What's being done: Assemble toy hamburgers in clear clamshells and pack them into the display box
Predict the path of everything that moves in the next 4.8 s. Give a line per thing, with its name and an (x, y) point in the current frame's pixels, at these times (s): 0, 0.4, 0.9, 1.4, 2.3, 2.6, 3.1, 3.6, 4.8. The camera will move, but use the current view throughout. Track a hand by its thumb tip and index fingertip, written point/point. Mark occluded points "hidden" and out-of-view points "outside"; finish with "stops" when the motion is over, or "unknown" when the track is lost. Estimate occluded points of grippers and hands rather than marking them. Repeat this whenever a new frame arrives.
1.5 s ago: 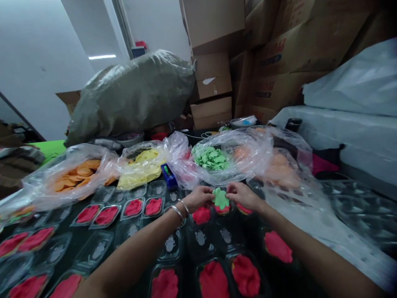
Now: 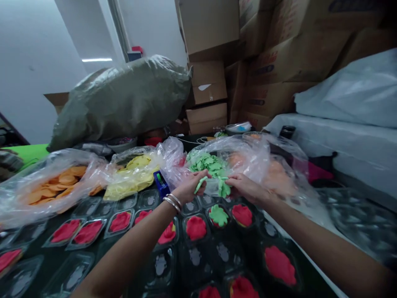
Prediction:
green toy lettuce leaf: (223, 187) (241, 206) (242, 212) stops
green toy lettuce leaf: (200, 184) (214, 190) (233, 199) (254, 208) (282, 262) stops
green toy lettuce leaf: hidden hidden hidden hidden hidden hidden (203, 164) outside hidden
green toy lettuce leaf: hidden hidden hidden hidden hidden hidden (226, 164) outside hidden
left hand: (211, 174)/(211, 179) (236, 209)/(237, 204) (236, 208)/(238, 210) (256, 210)/(263, 192) (221, 171)/(224, 171) (210, 163)/(211, 157) (199, 163)/(202, 159) outside (200, 169)/(198, 169)
right hand: (223, 184)/(223, 187) (247, 210)/(245, 206) (250, 214)/(246, 211) (264, 207)/(261, 199) (255, 221)/(259, 231) unknown

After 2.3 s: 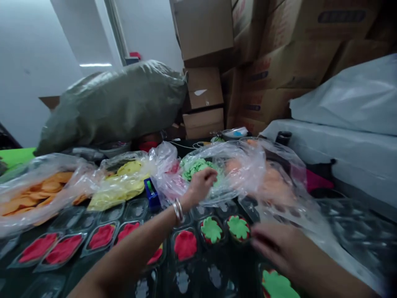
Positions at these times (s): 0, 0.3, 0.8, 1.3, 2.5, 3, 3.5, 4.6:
green toy lettuce leaf: hidden hidden (197, 171) outside hidden outside stops
green toy lettuce leaf: hidden hidden (220, 172) outside hidden hidden outside outside
green toy lettuce leaf: hidden hidden hidden hidden hidden (177, 188) (154, 245) (155, 244)
green toy lettuce leaf: hidden hidden hidden hidden hidden hidden (207, 179) (185, 244)
left hand: (214, 180)/(218, 180) (205, 170)/(206, 164) (192, 170)/(195, 166) outside (194, 176)/(192, 176) (175, 191)/(177, 192) (148, 247)/(153, 236) (149, 244)/(157, 235)

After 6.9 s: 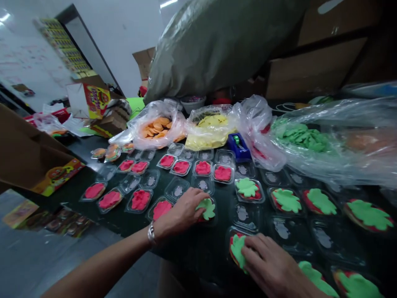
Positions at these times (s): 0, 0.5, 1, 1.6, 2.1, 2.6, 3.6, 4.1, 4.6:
green toy lettuce leaf: hidden hidden hidden hidden (289, 133) (219, 147) (213, 164) (210, 172) (210, 172)
green toy lettuce leaf: hidden hidden hidden hidden hidden hidden (154, 168) (152, 205) (152, 214)
green toy lettuce leaf: hidden hidden hidden hidden hidden hidden (145, 162) (139, 196) (124, 201)
right hand: (251, 255)/(240, 254) (289, 167)/(285, 172) (313, 138)/(310, 129) (298, 136)/(297, 129) (300, 128)/(307, 128) unknown

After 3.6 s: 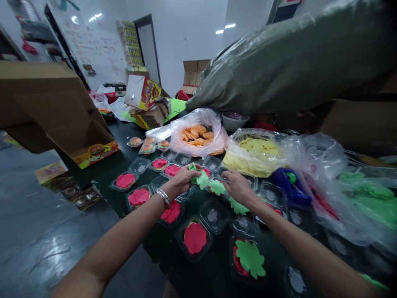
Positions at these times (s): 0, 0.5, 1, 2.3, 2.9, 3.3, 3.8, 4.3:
green toy lettuce leaf: (266, 197) (259, 205) stops
green toy lettuce leaf: (202, 180) (201, 227) (193, 235) (195, 239) stops
green toy lettuce leaf: (192, 168) (180, 211) (164, 215) (277, 268) (259, 260) (254, 260) (176, 243) (166, 215)
left hand: (203, 176)/(202, 169) (192, 207)/(192, 197) (173, 212)/(173, 196) (268, 246)/(258, 224) (243, 254)/(246, 251) (247, 242)/(240, 238) (180, 236)/(180, 230) (161, 204)/(164, 205)
right hand: (219, 183)/(221, 179) (205, 221)/(206, 218) (198, 236)/(199, 242) (272, 249)/(269, 244) (259, 255)/(259, 255) (254, 252)/(249, 236) (183, 238)/(183, 224) (177, 210)/(176, 206)

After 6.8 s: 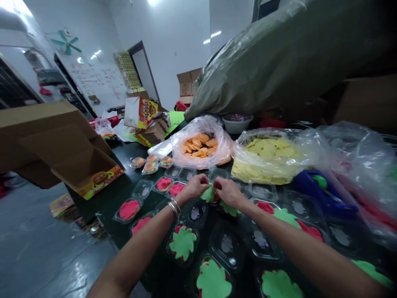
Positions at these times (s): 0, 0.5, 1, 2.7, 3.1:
left hand: (209, 187)/(209, 186) (207, 184)/(209, 183) (209, 191)/(212, 191) outside outside
right hand: (217, 189)/(213, 188) (215, 189)/(215, 187) (256, 183)/(255, 184) outside outside

